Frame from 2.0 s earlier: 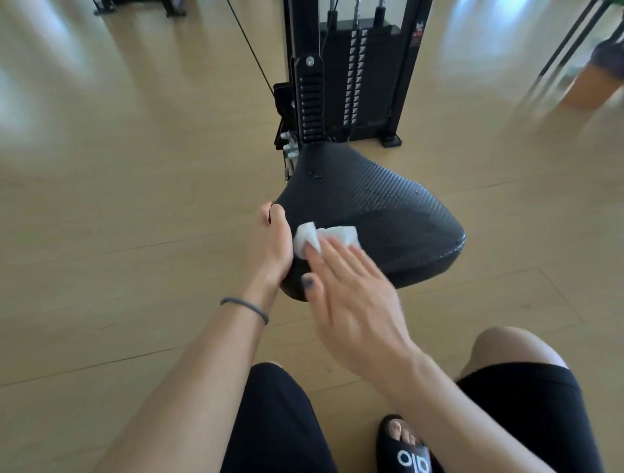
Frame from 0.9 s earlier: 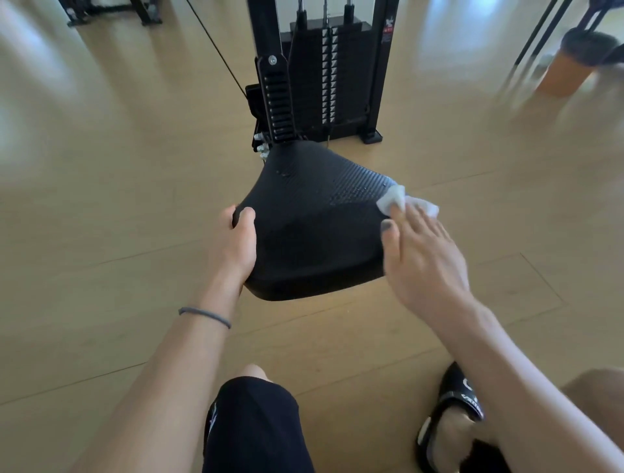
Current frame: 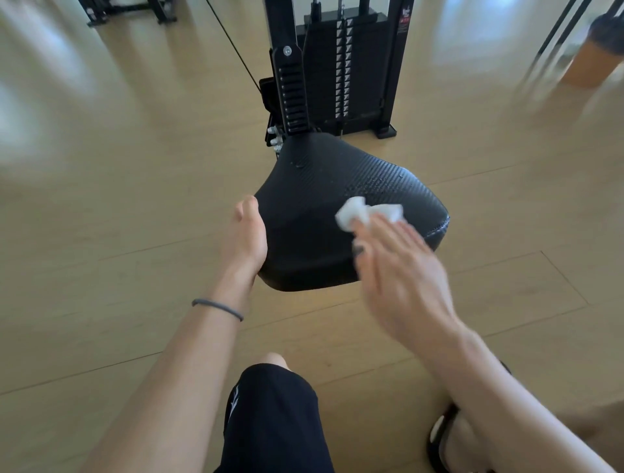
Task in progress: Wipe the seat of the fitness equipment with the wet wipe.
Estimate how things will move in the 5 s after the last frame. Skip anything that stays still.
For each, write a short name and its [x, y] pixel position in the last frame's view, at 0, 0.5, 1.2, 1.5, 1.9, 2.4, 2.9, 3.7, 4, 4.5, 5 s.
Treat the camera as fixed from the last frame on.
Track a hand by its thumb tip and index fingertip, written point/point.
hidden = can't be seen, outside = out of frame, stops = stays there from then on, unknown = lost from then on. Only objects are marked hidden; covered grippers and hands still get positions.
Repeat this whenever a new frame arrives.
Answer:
white wet wipe: [369, 214] [392, 211] [379, 191] [376, 203] [415, 195] [346, 197] [363, 173] [352, 178] [349, 163] [311, 166] [357, 155]
left hand: [251, 201]/[268, 214] [274, 197]/[248, 187] [315, 205]/[289, 187] [315, 204]/[289, 187] [316, 203]/[291, 187] [296, 196]/[290, 186] [264, 190]/[260, 194] [274, 197]/[264, 196] [274, 197]/[267, 198] [275, 196]/[266, 198] [277, 193]/[267, 188]
right hand: [368, 244]/[355, 226] [390, 240]/[375, 219] [386, 211]/[365, 194] [369, 233]/[357, 213] [410, 217]/[394, 195] [354, 201]/[328, 212] [366, 175]/[354, 188] [355, 199]/[340, 193] [339, 181]/[337, 177] [312, 182]/[297, 174] [368, 169]/[355, 176]

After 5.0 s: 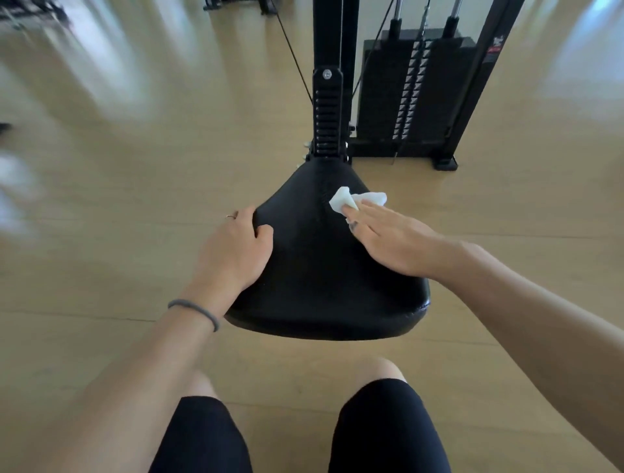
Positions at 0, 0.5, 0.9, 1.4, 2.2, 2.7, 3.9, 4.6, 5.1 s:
white wet wipe: [357, 201] [363, 199] [341, 175] [313, 165] [325, 153] [278, 216] [223, 260] [286, 167] [264, 197]
left hand: [260, 222]/[259, 212] [261, 223]/[259, 215] [260, 222]/[262, 205] [246, 213]/[273, 233] [239, 211]/[260, 231] [234, 212]/[271, 224] [233, 230]/[242, 244] [221, 224]/[256, 237] [223, 223]/[258, 239]
right hand: [362, 220]/[353, 221] [360, 224]/[347, 205] [333, 198]/[332, 183] [315, 174]/[312, 188] [333, 164]/[332, 175] [292, 237]/[275, 218] [248, 289]/[226, 265] [291, 172]/[297, 182] [265, 214]/[257, 211]

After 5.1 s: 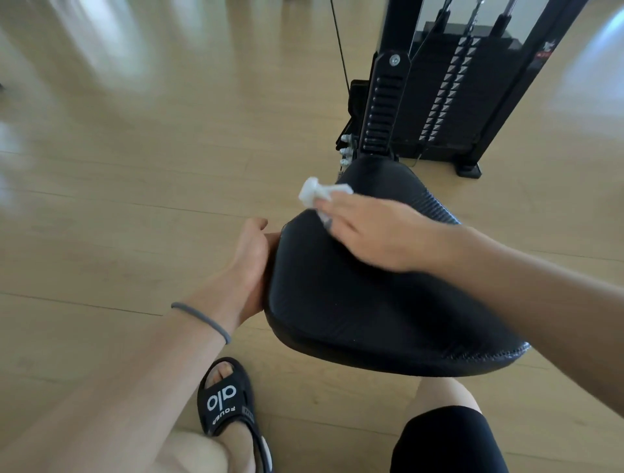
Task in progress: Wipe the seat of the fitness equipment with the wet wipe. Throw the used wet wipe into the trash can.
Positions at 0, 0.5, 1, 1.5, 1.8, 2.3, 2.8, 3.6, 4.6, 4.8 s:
white wet wipe: [324, 196] [297, 267] [336, 320] [333, 266] [358, 316] hidden hidden hidden hidden outside
left hand: [270, 222]/[310, 245] [265, 224]/[300, 249] [276, 227]/[297, 261] [274, 236]/[301, 261] [329, 212]/[303, 226] unknown
right hand: [328, 217]/[311, 211] [310, 312]/[279, 266] [360, 377]/[313, 318] [343, 312]/[323, 278] [369, 317]/[379, 368] unknown

